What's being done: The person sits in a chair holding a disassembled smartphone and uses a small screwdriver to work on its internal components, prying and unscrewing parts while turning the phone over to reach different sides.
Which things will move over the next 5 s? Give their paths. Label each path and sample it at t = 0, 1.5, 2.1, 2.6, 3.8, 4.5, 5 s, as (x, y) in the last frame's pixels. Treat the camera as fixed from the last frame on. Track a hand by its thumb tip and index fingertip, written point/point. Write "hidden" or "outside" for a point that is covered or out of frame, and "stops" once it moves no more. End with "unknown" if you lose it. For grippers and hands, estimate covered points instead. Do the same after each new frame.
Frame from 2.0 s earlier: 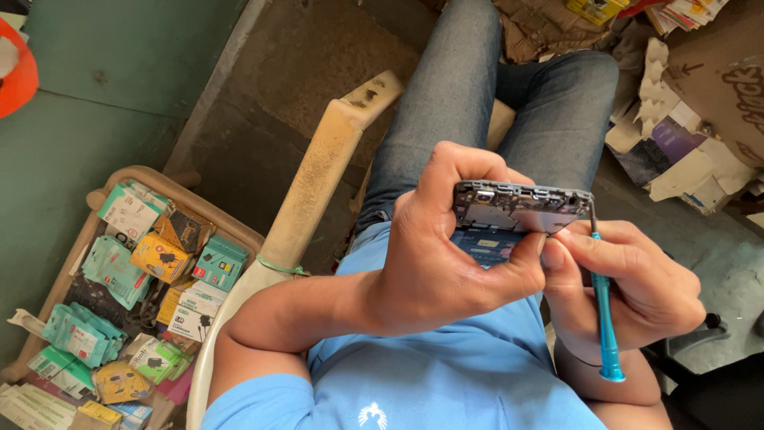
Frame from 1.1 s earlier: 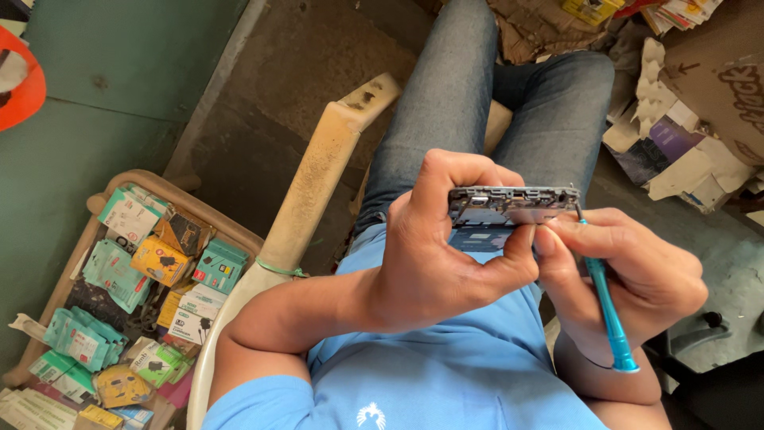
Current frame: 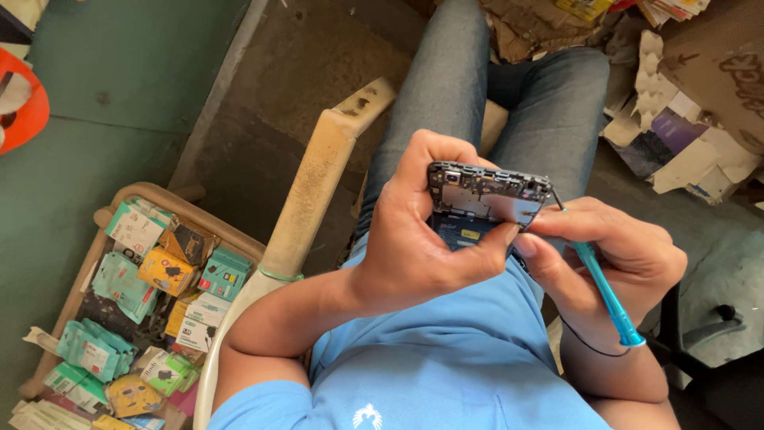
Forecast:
disassembled smartphone: (483, 208) (493, 196) (469, 261) (469, 274) (471, 307) (466, 302) (462, 290)
small blue screwdriver: (598, 277) (621, 263) (576, 242) (549, 274) (542, 295) (545, 295) (554, 282)
left hand: (514, 233)/(475, 182) (521, 233)/(485, 165) (426, 209)/(477, 176) (423, 231)/(464, 176) (458, 312)/(488, 247) (430, 299)/(475, 236) (397, 241)/(462, 203)
right hand: (524, 234)/(539, 217) (534, 224)/(544, 213) (507, 224)/(510, 202) (496, 225)/(504, 206) (495, 245)/(512, 235) (501, 242)/(513, 232) (500, 227)/(510, 217)

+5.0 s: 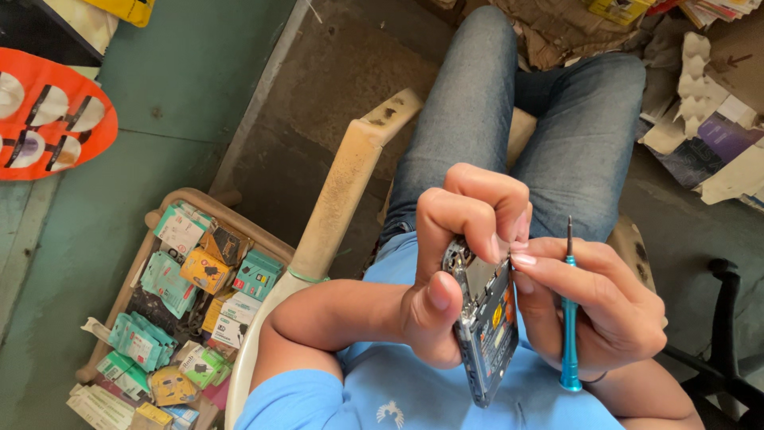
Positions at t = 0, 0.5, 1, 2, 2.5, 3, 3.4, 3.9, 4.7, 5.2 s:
disassembled smartphone: (487, 315) (491, 325) (477, 335) (462, 312) (463, 298) (479, 243) (492, 238) (493, 235) (491, 249) (494, 257)
small blue screwdriver: (569, 311) (568, 318) (544, 335) (554, 326) (557, 317) (574, 313) (579, 308) (576, 306) (603, 309) (615, 323)
left hand: (436, 281)/(489, 246) (445, 301)/(498, 257) (435, 320)/(482, 276) (405, 270)/(460, 256) (396, 251)/(461, 248) (496, 271)/(474, 182) (519, 264)/(485, 191) (523, 260)/(480, 195) (526, 273)/(471, 224) (529, 273)/(481, 233)
right hand: (523, 259)/(531, 252) (525, 266)/(533, 259) (522, 278)/(519, 272) (521, 271)/(527, 266) (497, 308)/(499, 283) (507, 276)/(523, 263) (520, 272)/(540, 252) (521, 270)/(542, 249) (537, 265)/(559, 245) (534, 273)/(557, 253)

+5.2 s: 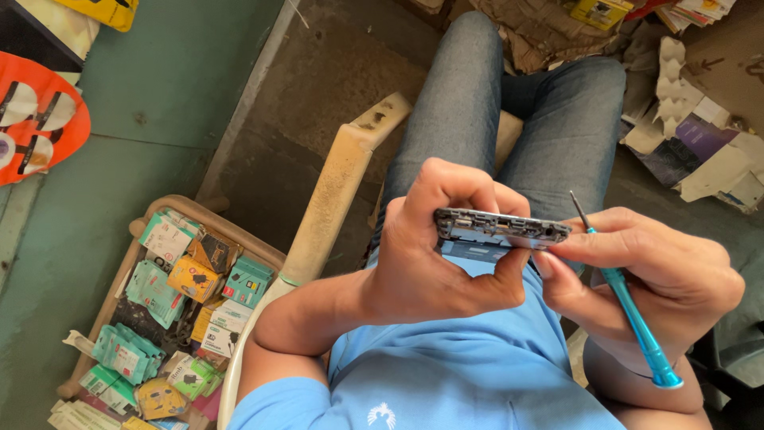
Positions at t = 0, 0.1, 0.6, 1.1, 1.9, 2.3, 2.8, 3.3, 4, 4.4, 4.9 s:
disassembled smartphone: (495, 235) (495, 235) (494, 236) (482, 210) (476, 196) (476, 196) (481, 196) (483, 198) stops
small blue screwdriver: (624, 299) (624, 299) (619, 304) (599, 275) (574, 245) (577, 247) (581, 248) (581, 250) (594, 251) stops
left hand: (533, 249)/(482, 207) (533, 244)/(483, 208) (533, 260)/(481, 214) (516, 225)/(477, 185) (506, 192)/(474, 144) (505, 195)/(473, 144) (512, 204)/(479, 145) (516, 206)/(483, 146) (512, 208)/(482, 157) (512, 206)/(482, 153) (513, 202)/(486, 151)
right hand: (536, 252)/(560, 229) (536, 253)/(563, 230) (534, 261)/(562, 234) (528, 232)/(541, 217) (511, 219)/(519, 196) (506, 221)/(517, 199) (513, 220)/(524, 199) (514, 223)/(528, 203) (531, 207)/(531, 214) stops

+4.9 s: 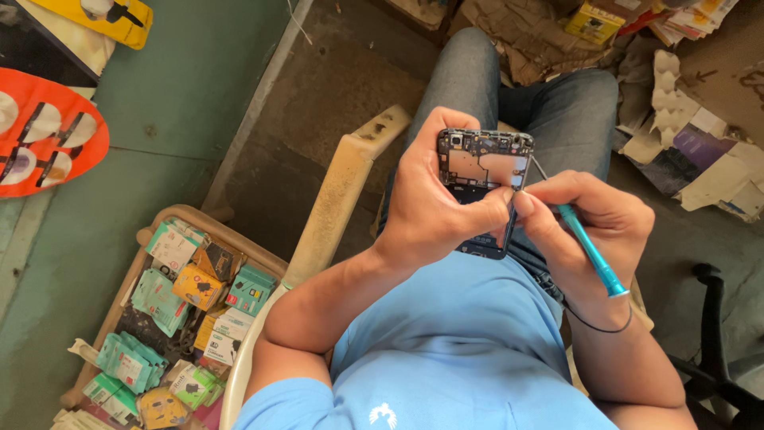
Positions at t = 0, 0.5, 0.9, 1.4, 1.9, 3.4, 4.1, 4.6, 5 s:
disassembled smartphone: (482, 191) (468, 186) (458, 192) (464, 199) (472, 174) (522, 159) (587, 163) (627, 177) (646, 157)
small blue screwdriver: (583, 236) (576, 216) (575, 218) (578, 223) (590, 179) (670, 197) outside outside outside
left hand: (507, 191)/(481, 144) (495, 174)/(468, 136) (483, 178)/(458, 138) (488, 181)/(453, 147) (361, 136)/(475, 80) (414, 141)/(520, 74) (492, 142)/(578, 78) (581, 158)/(607, 73) (625, 169)/(625, 72)
right hand: (522, 195)/(523, 200) (512, 179)/(507, 187) (504, 184)/(498, 192) (502, 219)/(502, 193) (513, 179)/(506, 157) (605, 144)/(603, 95) (661, 184)/(681, 176) (672, 161)/(743, 145) (677, 165)/(761, 152)

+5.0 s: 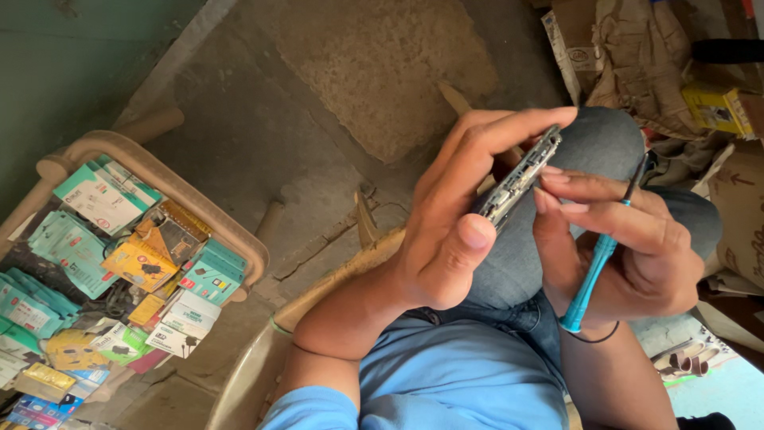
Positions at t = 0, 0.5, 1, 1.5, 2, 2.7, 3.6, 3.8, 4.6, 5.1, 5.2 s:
disassembled smartphone: (517, 185) (522, 186) (525, 185) (515, 187) (517, 193) (511, 202) (504, 214) stops
small blue screwdriver: (603, 251) (600, 250) (603, 250) (565, 267) (561, 271) (549, 275) stops
left hand: (470, 221)/(535, 121) (480, 234)/(540, 126) (478, 232)/(543, 127) (467, 216)/(537, 123) (466, 218)/(542, 126) (456, 226)/(542, 133) (449, 232)/(540, 140) (449, 232)/(538, 144) (443, 223)/(540, 143) (444, 230)/(542, 146) (446, 230)/(541, 145)
right hand: (543, 187)/(584, 202) (541, 184)/(581, 199) (545, 186)/(585, 199) (524, 205)/(552, 216) (531, 205)/(553, 215) (521, 208)/(542, 223) (526, 214)/(544, 230) stops

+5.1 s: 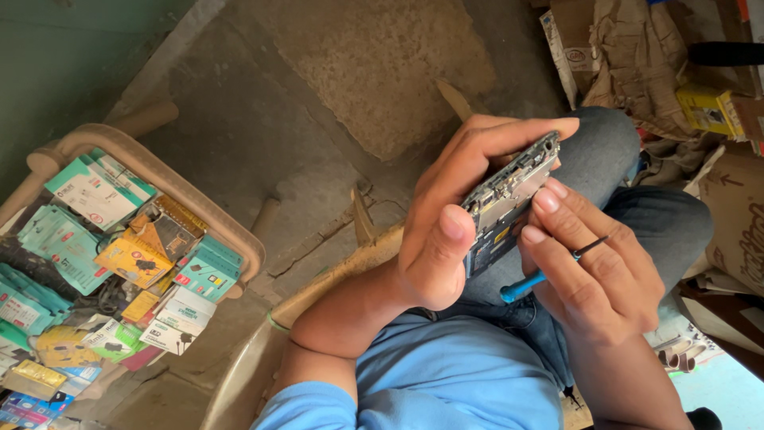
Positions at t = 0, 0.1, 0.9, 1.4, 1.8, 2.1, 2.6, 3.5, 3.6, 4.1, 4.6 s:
disassembled smartphone: (506, 207) (506, 207) (488, 171) (487, 142) (476, 128) (484, 133) (494, 141) (495, 147) (493, 146) stops
small blue screwdriver: (547, 272) (547, 272) (548, 250) (597, 255) (622, 236) (523, 190) (509, 174) (628, 187) (627, 195) (583, 225) (651, 187)
left hand: (443, 216)/(542, 134) (445, 216)/(540, 134) (417, 122)/(529, 104) (429, 59)/(538, 79) (423, 46)/(524, 64) (434, 60)/(528, 71) (453, 78)/(538, 88) (448, 65)/(548, 83) (446, 59)/(546, 83) (441, 60)/(535, 88) (442, 65)/(544, 96)
right hand: (521, 211)/(540, 220) (521, 211)/(540, 220) (538, 182)/(549, 197) (628, 247)/(570, 202) (614, 199)/(567, 213) (497, 164)/(515, 148) (491, 154)/(496, 137) (648, 160)/(597, 174) (610, 166)/(572, 175) (589, 201)/(529, 178) (643, 203)/(624, 171)

